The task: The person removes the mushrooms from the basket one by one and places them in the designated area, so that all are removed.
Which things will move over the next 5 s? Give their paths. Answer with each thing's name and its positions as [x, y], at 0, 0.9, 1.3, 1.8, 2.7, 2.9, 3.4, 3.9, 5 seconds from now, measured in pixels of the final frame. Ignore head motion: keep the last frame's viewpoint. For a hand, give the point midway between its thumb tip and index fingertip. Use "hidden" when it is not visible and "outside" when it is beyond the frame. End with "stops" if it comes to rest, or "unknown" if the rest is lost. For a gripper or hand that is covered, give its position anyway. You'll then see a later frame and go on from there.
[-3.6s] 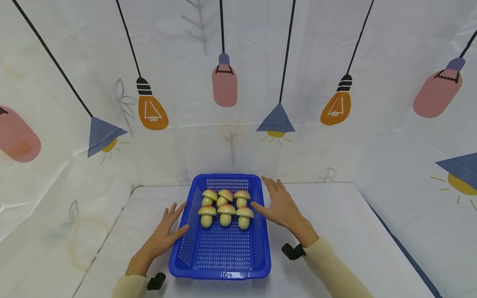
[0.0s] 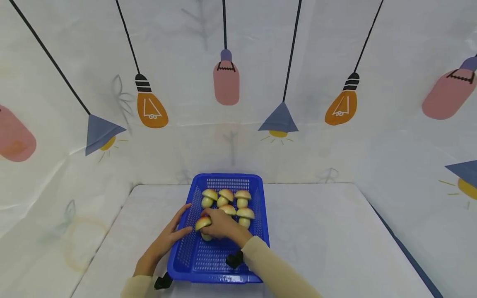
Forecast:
yellow toy mushroom with reddish cap: [204, 226] [204, 226] [207, 223] [226, 212] [276, 203] [278, 207] [283, 217] stops
right hand: [200, 227] [200, 227] [203, 222] [225, 209] [277, 201] [280, 204] [284, 214] [283, 217] [283, 217]

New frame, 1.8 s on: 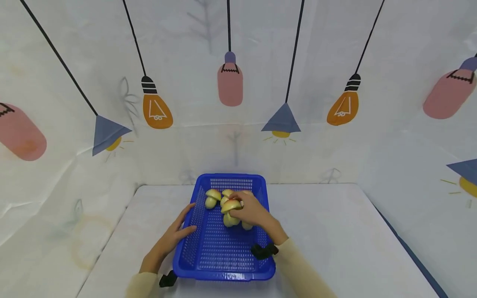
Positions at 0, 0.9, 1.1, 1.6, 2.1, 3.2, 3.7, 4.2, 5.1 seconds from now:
yellow toy mushroom with reddish cap: [230, 210] [279, 202] [282, 205] [286, 216] [284, 219] stops
right hand: [229, 208] [280, 200] [283, 203] [287, 213] [286, 216] [286, 217] [286, 217] [289, 211] [251, 188]

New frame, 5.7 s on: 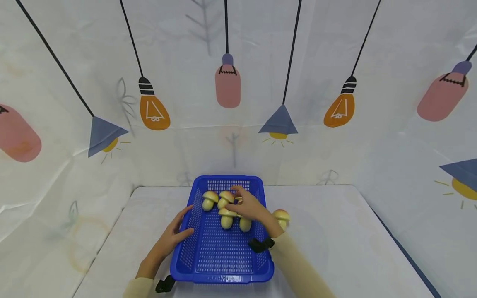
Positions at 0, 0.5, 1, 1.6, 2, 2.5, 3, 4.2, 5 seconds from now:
yellow toy mushroom with reddish cap: [227, 218] [226, 217] [220, 224] [219, 232] [219, 235] [217, 233] [218, 231] [243, 213] [273, 209]
right hand: [228, 199] [225, 211] [218, 225] [214, 234] [213, 237] [212, 234] [213, 230] [243, 209] [277, 206]

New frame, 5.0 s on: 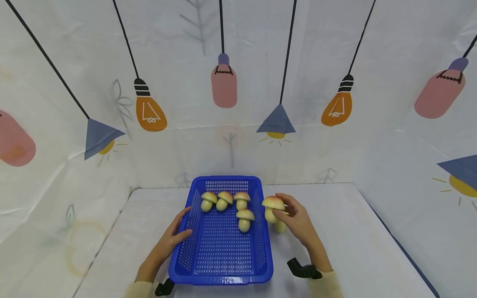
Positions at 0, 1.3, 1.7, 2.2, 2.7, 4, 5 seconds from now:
yellow toy mushroom with reddish cap: [272, 208] [301, 222] stops
right hand: [276, 205] [306, 219] [305, 219] [304, 219] [304, 219] [307, 214] [255, 195]

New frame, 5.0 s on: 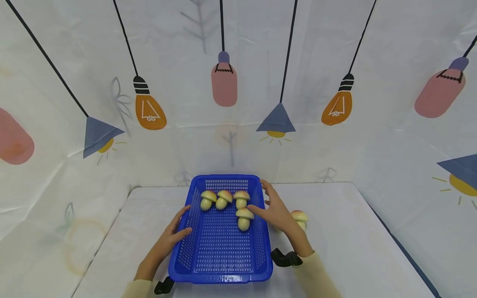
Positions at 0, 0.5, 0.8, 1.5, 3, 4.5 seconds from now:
yellow toy mushroom with reddish cap: [244, 218] [244, 218] [244, 218] [238, 221] [229, 231] [236, 215]
right hand: [255, 194] [234, 200] [231, 203] [230, 212] [226, 230] [234, 211]

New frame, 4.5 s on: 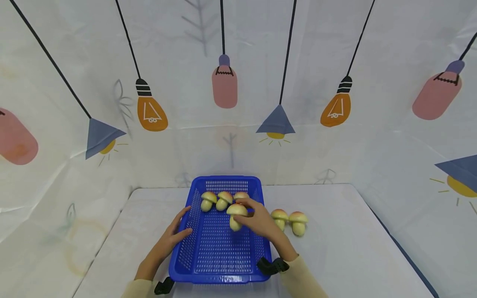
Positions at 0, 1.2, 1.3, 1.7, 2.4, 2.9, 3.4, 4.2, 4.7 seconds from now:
yellow toy mushroom with reddish cap: [236, 215] [261, 211] [262, 211] [269, 212] [277, 216] [283, 217] [289, 214] [297, 213] [302, 213]
right hand: [234, 212] [263, 209] [265, 210] [272, 211] [280, 216] [287, 216] [293, 213] [301, 212] [306, 211]

